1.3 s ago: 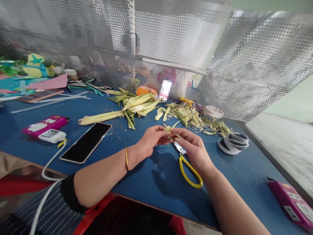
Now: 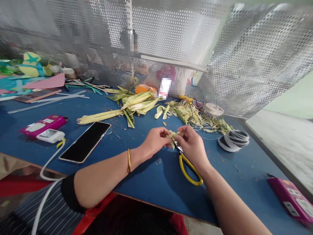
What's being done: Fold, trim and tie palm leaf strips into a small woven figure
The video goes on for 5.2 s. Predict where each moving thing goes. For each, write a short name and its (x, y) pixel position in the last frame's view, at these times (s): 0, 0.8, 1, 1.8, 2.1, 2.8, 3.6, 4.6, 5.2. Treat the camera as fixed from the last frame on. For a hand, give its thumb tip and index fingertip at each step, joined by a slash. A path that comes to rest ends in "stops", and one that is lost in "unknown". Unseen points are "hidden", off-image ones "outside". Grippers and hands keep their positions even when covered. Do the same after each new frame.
small woven palm leaf figure: (173, 136) (178, 152) (179, 151) (174, 144) (164, 132) (167, 129) (168, 128) (174, 143) (174, 152)
left hand: (176, 141)/(171, 138) (182, 160)/(177, 159) (185, 161)/(178, 159) (182, 143)/(176, 148) (175, 131)/(170, 135) (175, 129)/(171, 132) (175, 131)/(171, 133) (182, 144)/(177, 151) (181, 152)/(179, 158)
right hand: (175, 135)/(176, 132) (180, 131)/(180, 137) (179, 130)/(180, 136) (178, 130)/(182, 138) (166, 147)/(159, 146) (164, 147)/(163, 151) (173, 134)/(175, 145) (180, 129)/(181, 129) (168, 139)/(171, 144)

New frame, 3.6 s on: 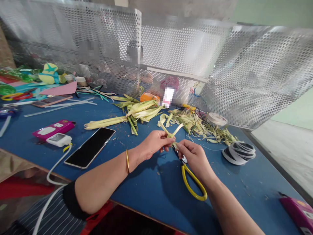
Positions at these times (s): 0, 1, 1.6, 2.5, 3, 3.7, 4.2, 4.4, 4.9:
small woven palm leaf figure: (172, 137) (177, 152) (178, 162) (170, 138) (171, 140) (174, 139) (172, 139) (174, 145) (176, 150)
left hand: (179, 140)/(175, 142) (186, 153)/(180, 161) (184, 162)/(183, 169) (175, 143)/(177, 139) (178, 143)/(176, 140) (177, 140)/(175, 142) (174, 139)/(174, 138) (178, 136)/(177, 145) (183, 153)/(179, 157)
right hand: (176, 143)/(179, 154) (184, 138)/(185, 138) (171, 148)/(174, 153) (173, 150)/(167, 151) (170, 156)/(167, 161) (174, 144)/(176, 154) (175, 142)/(175, 154) (182, 136)/(180, 143) (183, 137)/(183, 141)

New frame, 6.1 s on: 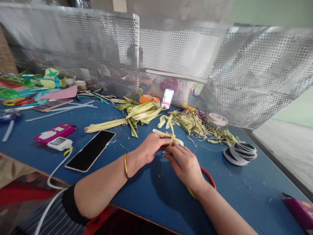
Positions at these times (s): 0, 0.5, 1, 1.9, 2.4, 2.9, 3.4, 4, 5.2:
small woven palm leaf figure: (173, 138) (172, 139) (173, 144) (170, 138) (173, 145) (173, 142) (173, 142) (167, 132) (176, 152)
left hand: (176, 142)/(176, 138) (173, 141)/(174, 135) (173, 142)/(175, 142) (169, 137)/(170, 138) (174, 141)/(175, 143) (177, 140)/(177, 142) (174, 143)/(175, 141) (158, 122)/(171, 130) (180, 154)/(179, 157)
right hand: (167, 153)/(164, 153) (174, 152)/(167, 147) (173, 148)/(175, 159) (181, 139)/(179, 139) (175, 146)/(176, 152) (180, 144)/(178, 149) (183, 145)/(178, 148) (184, 139)/(185, 133) (180, 143)/(180, 142)

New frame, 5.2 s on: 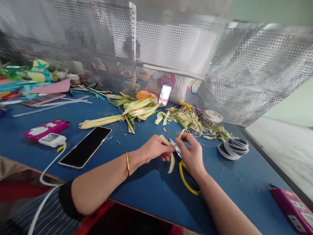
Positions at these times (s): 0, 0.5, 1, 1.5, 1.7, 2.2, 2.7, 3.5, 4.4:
small woven palm leaf figure: (173, 148) (174, 152) (170, 132) (168, 135) (168, 132) (179, 137) (172, 143) (172, 154) (170, 139)
left hand: (177, 150)/(175, 152) (176, 157)/(175, 162) (172, 135)/(173, 129) (172, 137)/(171, 132) (173, 135)/(172, 131) (169, 121)/(182, 137) (175, 142)/(177, 142) (180, 155)/(176, 162) (175, 139)/(176, 138)
right hand: (177, 139)/(177, 138) (176, 142)/(174, 147) (164, 146)/(164, 152) (163, 149)/(166, 160) (177, 139)/(179, 134) (185, 135)/(183, 139) (180, 137)/(179, 141) (173, 144)/(176, 152) (173, 144)/(170, 145)

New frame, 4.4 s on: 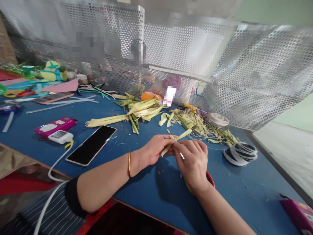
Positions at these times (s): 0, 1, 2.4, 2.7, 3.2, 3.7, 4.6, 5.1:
small woven palm leaf figure: (174, 141) (172, 139) (175, 139) (176, 142) (176, 146) (177, 150) (181, 155) (179, 149)
left hand: (179, 141)/(181, 140) (174, 139)/(174, 135) (175, 142)/(173, 139) (176, 145)/(173, 141) (176, 148)/(175, 146) (176, 153)/(174, 145) (188, 158)/(184, 164) (184, 151)/(180, 157)
right hand: (178, 146)/(174, 147) (178, 142)/(176, 142) (182, 142)/(179, 137) (182, 139)/(180, 139) (177, 146)/(180, 150) (177, 142)/(178, 148) (182, 138)/(182, 144) (183, 138)/(185, 146)

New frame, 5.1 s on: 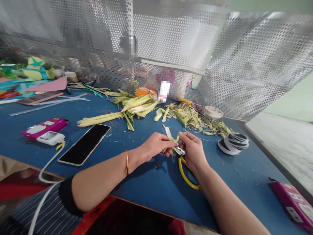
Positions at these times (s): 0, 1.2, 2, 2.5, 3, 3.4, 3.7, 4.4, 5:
small woven palm leaf figure: (174, 143) (169, 133) (172, 142) (174, 148) (173, 141) (175, 147) (171, 134) (167, 132) (171, 134)
left hand: (179, 144)/(174, 151) (174, 136)/(172, 133) (177, 148)/(173, 149) (179, 152)/(173, 157) (178, 135)/(172, 146) (180, 147)/(175, 153) (178, 136)/(176, 138) (172, 136)/(171, 135) (174, 137)/(173, 136)
right hand: (178, 132)/(180, 140) (178, 133)/(178, 135) (173, 139)/(171, 137) (175, 137)/(176, 142) (179, 130)/(179, 138) (177, 133)/(181, 141) (189, 127)/(188, 132) (166, 141)/(171, 152) (171, 136)/(173, 144)

